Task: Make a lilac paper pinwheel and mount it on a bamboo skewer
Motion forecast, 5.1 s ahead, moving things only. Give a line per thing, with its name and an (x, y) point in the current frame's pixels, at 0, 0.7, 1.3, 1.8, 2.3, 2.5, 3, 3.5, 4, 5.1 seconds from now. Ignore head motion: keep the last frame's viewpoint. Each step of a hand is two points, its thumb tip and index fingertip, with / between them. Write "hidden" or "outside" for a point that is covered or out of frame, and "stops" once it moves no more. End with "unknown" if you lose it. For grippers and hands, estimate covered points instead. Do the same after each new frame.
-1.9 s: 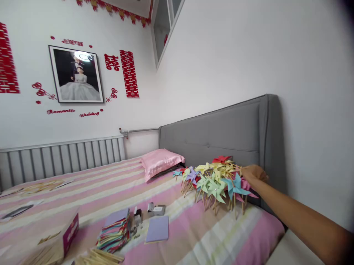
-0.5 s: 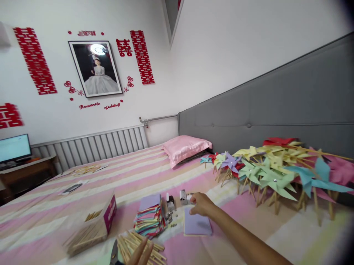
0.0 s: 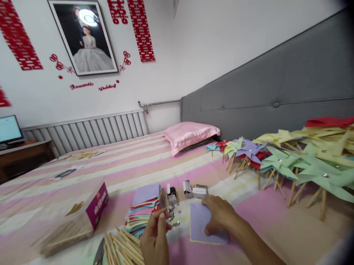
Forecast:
lilac paper square (pinwheel head): (205, 222) (207, 221) (184, 211) (187, 227) (182, 229) (182, 230) (182, 230) (184, 231) (185, 233) (180, 229)
left hand: (163, 211)/(165, 208) (176, 214)/(177, 215) (159, 212)/(179, 213) (177, 217)/(180, 212) (175, 218)/(177, 214) (175, 218)/(177, 215) (177, 219)/(179, 212) (181, 222)/(181, 217) unknown
right hand: (209, 234)/(202, 206) (211, 207)/(204, 206) (194, 197)/(191, 202) (196, 210)/(193, 220) (199, 231)/(192, 234) (197, 235)/(192, 236) (190, 226)/(192, 230) (191, 223)/(193, 228) (192, 224)/(193, 230) (187, 221)/(179, 189)

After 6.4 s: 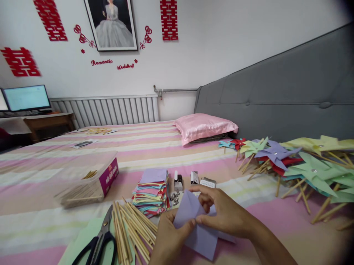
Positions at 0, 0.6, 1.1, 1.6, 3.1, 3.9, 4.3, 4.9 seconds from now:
lilac paper square (pinwheel head): (195, 223) (179, 210) (182, 213) (183, 214) (184, 211) (182, 211) (180, 208) (187, 213)
left hand: (198, 218)/(195, 223) (176, 204)/(175, 201) (181, 207)/(180, 202) (183, 206)/(183, 204) (184, 206)/(183, 207) (182, 204)/(182, 204) (181, 202)/(179, 195) (186, 207)/(186, 203)
right hand: (202, 221)/(187, 191) (202, 201)/(191, 189) (199, 220)/(191, 222) (195, 216)/(192, 220) (188, 204)/(193, 208) (186, 204)/(192, 205) (183, 201)/(192, 174) (188, 209)/(187, 182)

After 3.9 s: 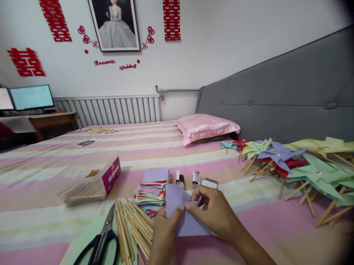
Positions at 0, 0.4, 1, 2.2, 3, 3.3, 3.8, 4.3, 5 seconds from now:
lilac paper square (pinwheel head): (185, 211) (183, 208) (189, 213) (173, 206) (176, 206) (177, 205) stops
left hand: (185, 204)/(184, 204) (183, 202)/(181, 195) (189, 206)/(189, 203) (173, 200)/(169, 194) (175, 200)/(174, 197) (176, 200)/(174, 191) (177, 201)/(174, 191) stops
right hand: (189, 204)/(195, 205) (185, 200)/(194, 174) (190, 208)/(189, 182) (197, 195)/(194, 183) (188, 220)/(182, 220) (182, 211)/(183, 216) (183, 202)/(185, 208) (184, 200)/(188, 206) (184, 201)/(190, 207)

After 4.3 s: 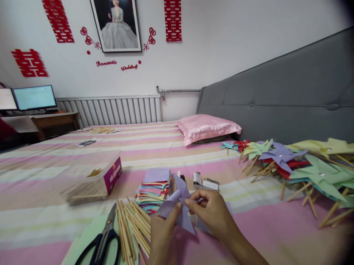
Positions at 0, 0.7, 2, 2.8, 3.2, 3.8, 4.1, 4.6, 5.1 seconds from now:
lilac paper square (pinwheel head): (181, 203) (181, 204) (193, 213) (190, 211) (190, 211) (174, 204) (174, 204) (174, 202) (177, 199)
left hand: (181, 201)/(176, 192) (180, 201)/(176, 192) (193, 210)/(191, 213) (190, 209)/(188, 213) (188, 208)/(186, 212) (173, 201)/(171, 204) (174, 200)/(170, 206) (173, 201)/(171, 203) (177, 202)/(175, 202)
right hand: (186, 200)/(189, 206) (185, 201)/(191, 207) (196, 212)/(194, 184) (193, 206)/(191, 185) (193, 192)/(193, 184) (191, 223)/(178, 216) (187, 228)/(173, 226) (178, 210)/(177, 214) (182, 202)/(182, 208)

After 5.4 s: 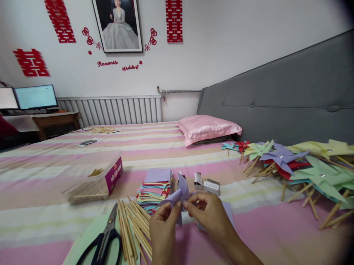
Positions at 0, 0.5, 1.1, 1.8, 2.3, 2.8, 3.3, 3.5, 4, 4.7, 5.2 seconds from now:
lilac paper square (pinwheel head): (180, 197) (178, 197) (170, 199) (173, 200) stops
left hand: (182, 203)/(179, 201) (178, 200)/(174, 201) (168, 202)/(167, 203) (172, 201)/(171, 201) stops
right hand: (185, 203)/(185, 208) (184, 200)/(186, 205) (193, 215)/(183, 213) (193, 215)/(188, 218) (193, 215)/(188, 218) (193, 207)/(188, 211) (194, 208)/(190, 213) (194, 207)/(191, 212) (194, 207)/(191, 212) (198, 203)/(193, 207) (199, 213)/(194, 218)

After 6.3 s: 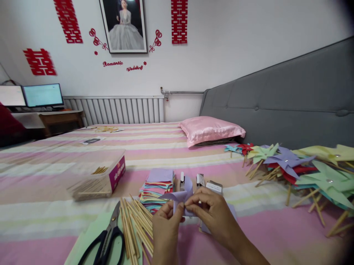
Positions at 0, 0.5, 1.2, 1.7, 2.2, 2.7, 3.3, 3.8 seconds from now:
lilac paper square (pinwheel head): (182, 199) (183, 200) (183, 199) (185, 200) (186, 200) (189, 201) (191, 203) (194, 201)
left hand: (185, 202)/(185, 204) (185, 202)/(185, 206) (188, 203)/(185, 209) (186, 203)/(185, 208) (186, 203)/(186, 206) (190, 207)/(189, 208) (195, 208)/(191, 206) (158, 211)/(162, 208)
right hand: (189, 204)/(185, 207) (189, 204)/(188, 209) (190, 203)/(191, 205) (188, 203)/(185, 202) (187, 203)/(183, 201) (189, 200)/(187, 202) (188, 205)/(187, 202) (194, 197)/(193, 195)

